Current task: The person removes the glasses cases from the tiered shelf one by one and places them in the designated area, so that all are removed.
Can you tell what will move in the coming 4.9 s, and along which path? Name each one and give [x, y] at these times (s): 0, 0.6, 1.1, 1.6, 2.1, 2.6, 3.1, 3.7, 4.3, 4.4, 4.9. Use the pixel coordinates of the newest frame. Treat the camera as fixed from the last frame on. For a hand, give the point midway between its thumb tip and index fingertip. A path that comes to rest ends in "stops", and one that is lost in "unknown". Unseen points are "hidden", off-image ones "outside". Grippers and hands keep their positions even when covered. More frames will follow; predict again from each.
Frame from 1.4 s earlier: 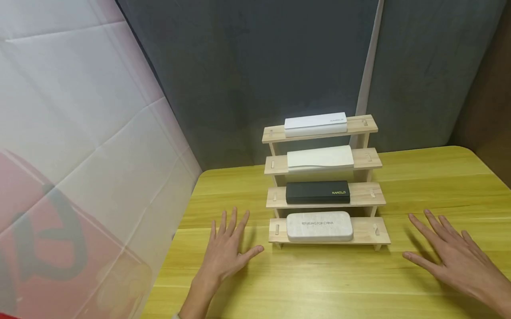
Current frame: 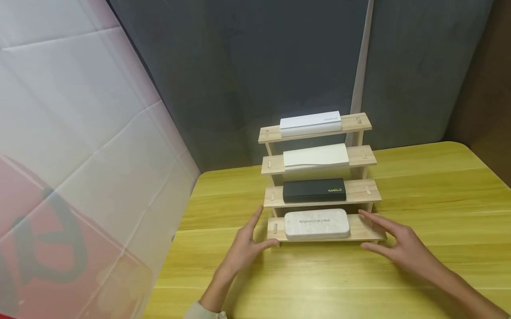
light gray rounded glasses case: [317, 223] [317, 223] [317, 224] [318, 224] [319, 223] [325, 227] [340, 229] [376, 215] [410, 190] [413, 186] [418, 181]
right hand: [348, 226] [332, 224] [326, 221] [326, 220] [327, 218] [333, 222] [350, 222] [391, 211] [427, 188] [429, 185] [433, 178]

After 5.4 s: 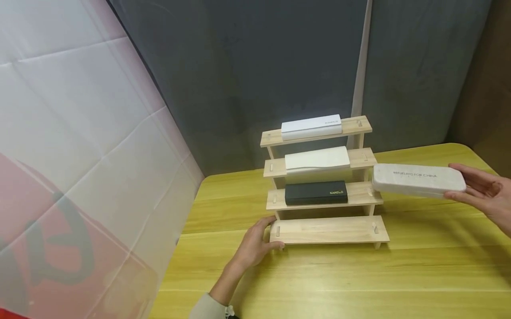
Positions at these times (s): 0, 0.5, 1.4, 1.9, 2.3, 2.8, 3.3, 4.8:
light gray rounded glasses case: [418, 180] [426, 180] [408, 171] [403, 178] stops
right hand: [434, 178] [440, 178] [417, 167] [410, 173] [417, 170] [417, 173] [416, 172] [384, 182]

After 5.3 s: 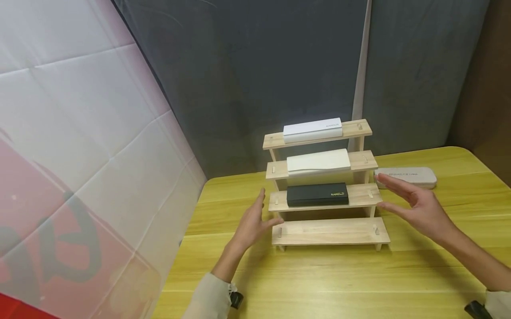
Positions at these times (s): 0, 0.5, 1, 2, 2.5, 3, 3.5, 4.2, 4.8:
right hand: [366, 189] [345, 193] [337, 192] [330, 191] stops

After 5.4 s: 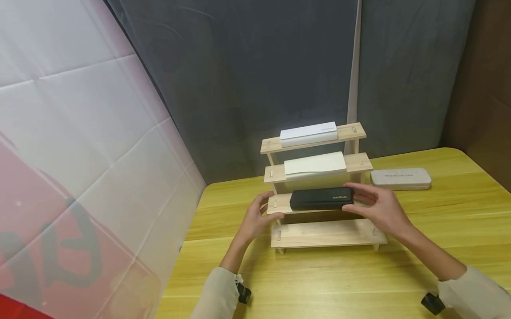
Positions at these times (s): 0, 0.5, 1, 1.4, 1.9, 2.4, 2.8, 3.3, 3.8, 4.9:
black glasses case: [322, 198] [328, 198] [343, 198] [362, 196] [380, 195] [395, 194] [403, 193] [412, 190] [421, 191] [409, 203]
right hand: [332, 195] [342, 195] [359, 193] [378, 193] [398, 193] [415, 193] [422, 192] [431, 188] [439, 191] [418, 198]

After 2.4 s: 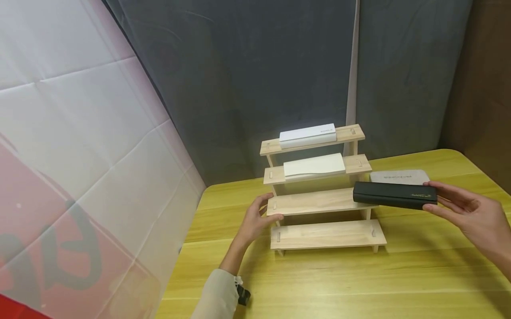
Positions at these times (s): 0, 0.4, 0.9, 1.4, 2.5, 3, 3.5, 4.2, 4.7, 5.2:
black glasses case: [394, 195] [402, 194] [410, 191] [420, 192] [408, 205] [408, 201] stops
right hand: [414, 194] [421, 193] [430, 189] [438, 191] [417, 199] [418, 199] [422, 199] [422, 195] stops

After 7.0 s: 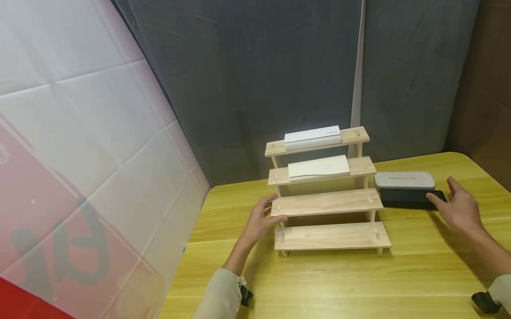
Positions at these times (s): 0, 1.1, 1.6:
right hand: [426, 182] [357, 172] unknown

